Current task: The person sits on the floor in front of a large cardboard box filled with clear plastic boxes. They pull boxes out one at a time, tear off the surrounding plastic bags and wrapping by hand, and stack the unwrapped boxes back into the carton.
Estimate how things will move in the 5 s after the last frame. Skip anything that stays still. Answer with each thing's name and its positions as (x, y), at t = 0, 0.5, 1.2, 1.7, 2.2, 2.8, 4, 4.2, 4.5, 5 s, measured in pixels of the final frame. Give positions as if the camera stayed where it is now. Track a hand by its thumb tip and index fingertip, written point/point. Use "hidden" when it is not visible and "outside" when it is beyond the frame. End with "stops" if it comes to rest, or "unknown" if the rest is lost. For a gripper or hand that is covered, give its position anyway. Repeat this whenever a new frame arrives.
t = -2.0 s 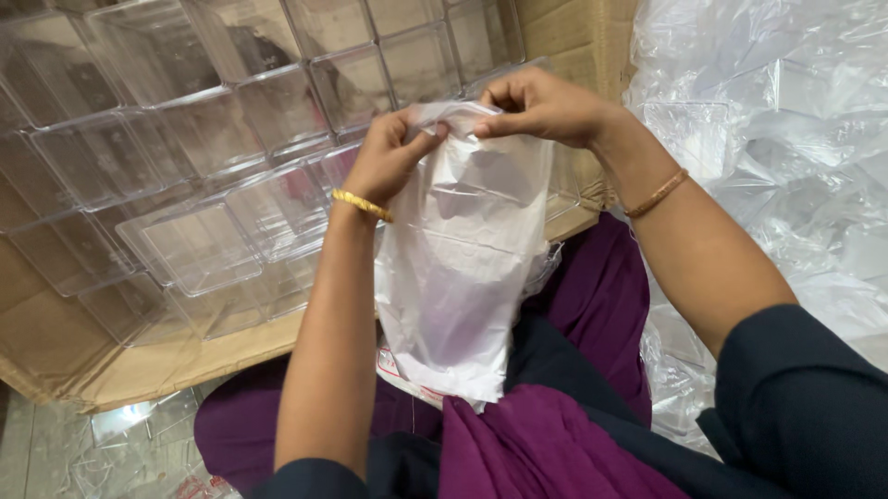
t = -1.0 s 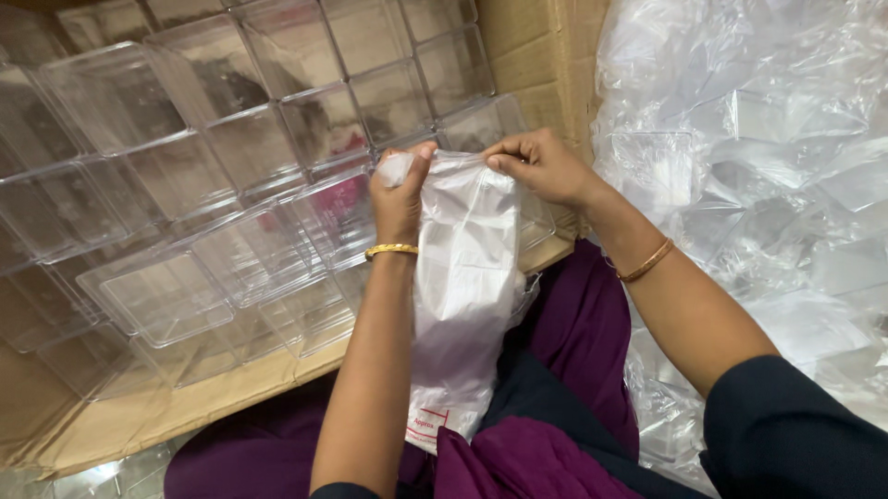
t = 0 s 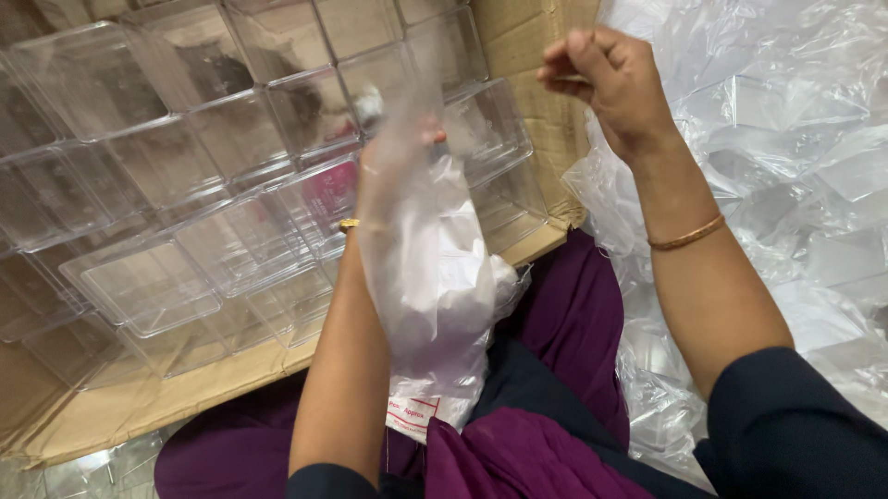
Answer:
bunch of thin plastic bags: (441, 284) (437, 286) (434, 290) (444, 302) (436, 310) (452, 293) (444, 288) (449, 262) (449, 263) (444, 270)
thin clear plastic bag: (409, 201) (384, 211) (444, 229) (421, 241) (471, 232) (502, 185) (492, 207) (672, 56) (657, 64) (651, 91)
clear plastic box: (479, 132) (479, 132) (479, 132) (479, 132) (479, 132) (479, 129) (507, 179) (678, 59) (665, 57) (662, 68)
left hand: (423, 126)/(430, 128) (420, 154)/(432, 146) (437, 134)/(444, 124) (426, 142)/(448, 154) (412, 140)/(430, 149) (429, 120)/(421, 104) (449, 152)/(460, 148) (425, 131)/(446, 137) (405, 119)/(438, 132) (430, 154)/(424, 150)
right hand: (576, 35)/(554, 55) (494, 221)/(486, 220) (477, 131)/(469, 124) (491, 147)/(480, 139) (522, 157)/(522, 185) (530, 81)/(515, 84) (568, 136)/(538, 129) (767, 88)/(735, 57) (608, 93)/(692, 48) (477, 157)/(472, 151)

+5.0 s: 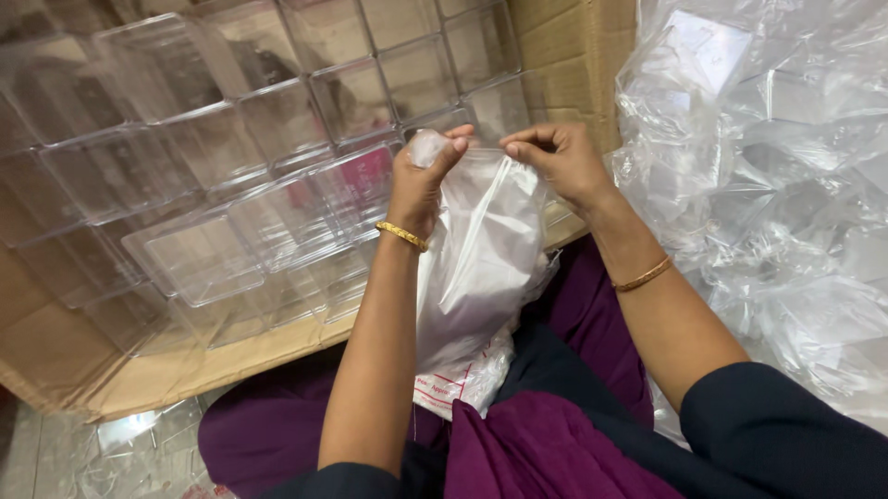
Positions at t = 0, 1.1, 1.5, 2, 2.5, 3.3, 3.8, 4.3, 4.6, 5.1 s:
bunch of thin plastic bags: (472, 256) (350, 309) (359, 303) (301, 313) (328, 312) (401, 276) (410, 265) (416, 273) (427, 281) (389, 289)
thin clear plastic bag: hidden (350, 227) (360, 237) (292, 259) (312, 280) (689, 33) (684, 14) stops
clear plastic box: hidden (347, 204) (360, 208) (286, 222) (309, 236) (696, 10) outside stops
thin clear plastic bag: hidden hidden hidden hidden hidden hidden hidden (448, 230) (466, 245) (523, 242)
left hand: (463, 144)/(457, 140) (316, 194)/(312, 166) (329, 167)/(323, 151) (228, 208)/(255, 195) (277, 173)/(283, 180) (372, 156)/(408, 170) (401, 175)/(406, 160) (434, 168)/(446, 179) (414, 159)/(427, 184) (490, 201)/(490, 177)
right hand: (507, 148)/(502, 142) (398, 144)/(376, 128) (426, 155)/(397, 138) (334, 149)/(329, 154) (361, 171)/(334, 198) (687, 24)/(714, 5) (445, 197)/(438, 189) (486, 173)/(480, 167) (549, 176)/(543, 199) (574, 156)/(541, 129)

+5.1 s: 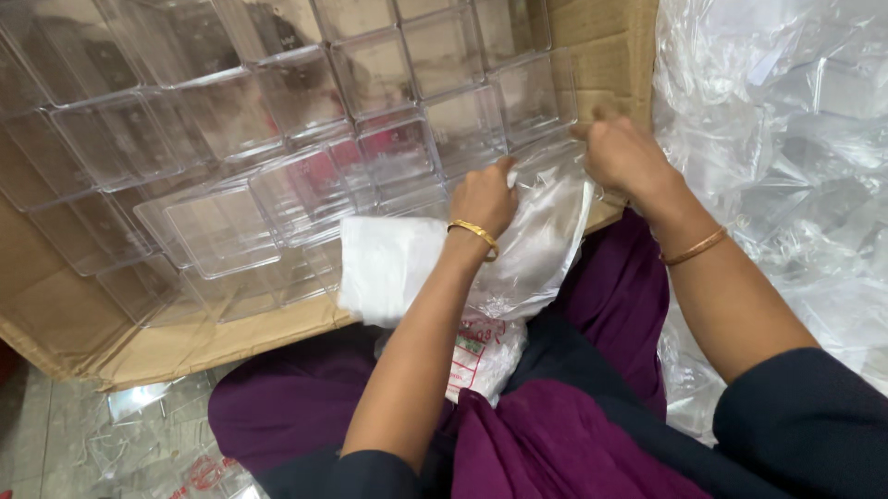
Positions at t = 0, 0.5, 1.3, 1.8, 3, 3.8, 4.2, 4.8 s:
bunch of thin plastic bags: (402, 270) (421, 251) (371, 251) (361, 252) (506, 223) (513, 235) (516, 222) (537, 204)
thin clear plastic bag: (541, 229) (561, 186) (468, 210) (503, 216) hidden hidden hidden hidden
clear plastic box: (548, 173) (572, 135) (484, 180) (518, 194) hidden hidden hidden hidden
heap of bagged clear boxes: (784, 173) (784, 173) (784, 173) (784, 173) (806, 206) (804, 192) (806, 165) (789, 108)
left hand: (510, 185)/(511, 160) (514, 145)/(507, 113) (427, 168)/(433, 170) (466, 158)/(461, 141) (672, 197)/(730, 153) (667, 190)/(723, 144) (660, 175)/(711, 110) (662, 105)/(701, 48)
right hand: (600, 142)/(568, 112) (648, 126)/(627, 102) (524, 148)/(516, 148) (536, 171)/(519, 174) outside outside/(883, 313) outside/(852, 270) (833, 199)/(802, 181)

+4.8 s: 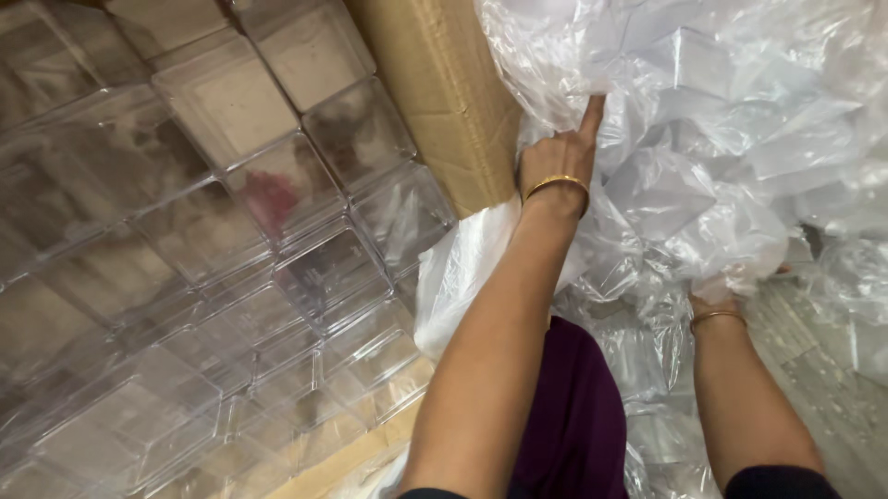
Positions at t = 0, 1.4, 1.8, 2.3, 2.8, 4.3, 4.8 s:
bunch of thin plastic bags: (465, 277) (471, 305) (438, 318) outside outside outside outside
heap of bagged clear boxes: (694, 146) (713, 167) (722, 180) (619, 352) stops
left hand: (569, 154)/(594, 91) (564, 186)/(568, 118) (586, 203)/(584, 145) (89, 389)/(96, 375) (116, 400)/(74, 379) (127, 438)/(25, 439) (122, 441)/(24, 450)
right hand: (757, 219)/(725, 195) (563, 218)/(605, 189) (638, 191)/(684, 156) (371, 242)/(359, 203) (312, 313)/(305, 291) (285, 344)/(287, 330) unknown

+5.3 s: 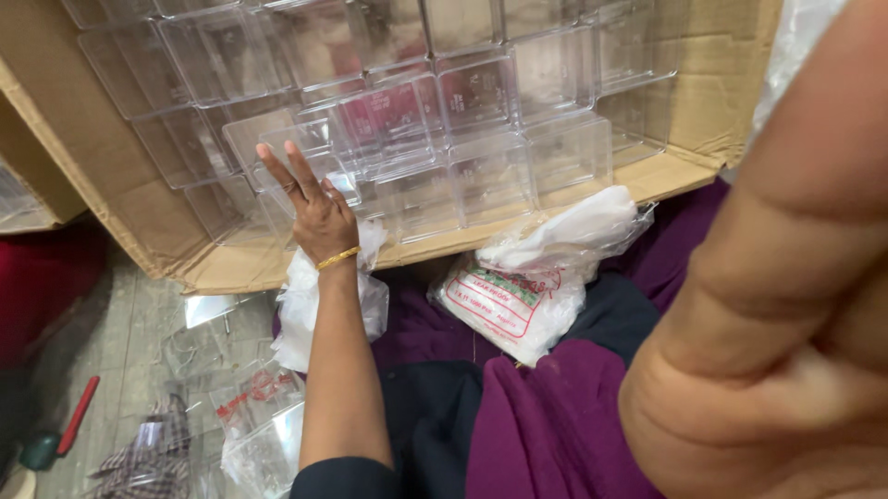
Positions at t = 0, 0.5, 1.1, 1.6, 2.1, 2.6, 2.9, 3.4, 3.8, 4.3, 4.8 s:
bunch of thin plastic bags: (330, 294) (331, 303) (334, 297) (399, 257) (425, 233) (436, 255) (414, 263) (392, 258) (458, 272) (467, 275) (482, 265)
thin clear plastic bag: hidden hidden hidden hidden (438, 183) (442, 206) (422, 213) (413, 166) (497, 181) (509, 220) (624, 109)
clear plastic box: (395, 125) (395, 125) (395, 125) (395, 125) (395, 125) (395, 125) (395, 125) (397, 127) (482, 146) (509, 179) (616, 110)
left hand: (322, 182)/(285, 145) (321, 188)/(287, 150) (325, 181)/(291, 137) (298, 123)/(337, 127) (389, 136)/(386, 128) (409, 147)/(415, 156) (347, 156)/(351, 166) (352, 130)/(347, 102) (421, 128)/(432, 135) (451, 131)/(455, 159) (465, 157)/(473, 149)
right hand: (814, 276)/(838, 95) (806, 265)/(794, 115) (868, 306)/(796, 123) (380, 200)/(376, 152) (452, 130)/(450, 124) (470, 110)/(456, 108) (490, 103)/(493, 120) (444, 93)/(419, 75) (538, 98)/(526, 107) (530, 140)/(502, 149) (712, 116)/(678, 96)

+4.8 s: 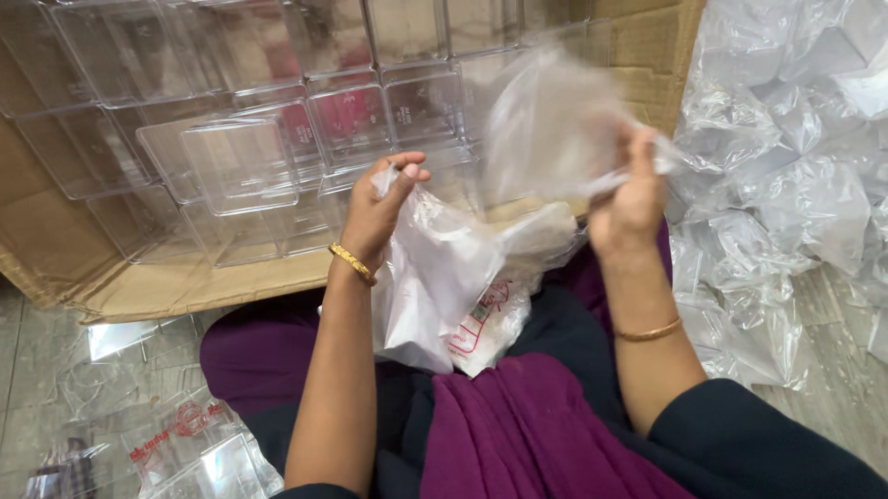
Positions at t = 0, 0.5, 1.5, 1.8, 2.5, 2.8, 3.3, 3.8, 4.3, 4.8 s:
bunch of thin plastic bags: (430, 277) (432, 273) (417, 308) (412, 307) (405, 314) (403, 302) (402, 289) (430, 290) (446, 277) (406, 292)
thin clear plastic bag: (562, 128) (595, 140) stops
clear plastic box: (555, 128) (592, 151) (592, 151) (592, 151) (592, 151) (592, 151) (592, 151) hidden hidden hidden
thin clear plastic bag: hidden hidden (444, 266) (446, 244) (419, 237) (396, 254) (404, 309) (607, 152) (649, 130) (649, 130)
clear plastic box: hidden (438, 176) (438, 176) (436, 191) (405, 196) (387, 219) (411, 334) (596, 159) (633, 151) (633, 151)
left hand: (411, 169)/(419, 161) (393, 156)/(430, 172) (385, 209)/(384, 217) (394, 203)/(389, 173) (343, 169)/(361, 179) (331, 184)/(333, 181) (405, 168)/(407, 169) (431, 166)/(440, 159) (410, 146)/(435, 161) (369, 165)/(387, 175)
right hand: (638, 137)/(608, 118) (482, 215)/(530, 139) (544, 191)/(533, 193) (484, 176)/(469, 148) (454, 152)/(451, 152) (420, 158)/(422, 159) (421, 255)/(390, 259) (674, 101)/(643, 103) (520, 168)/(544, 112) (507, 198)/(509, 154)

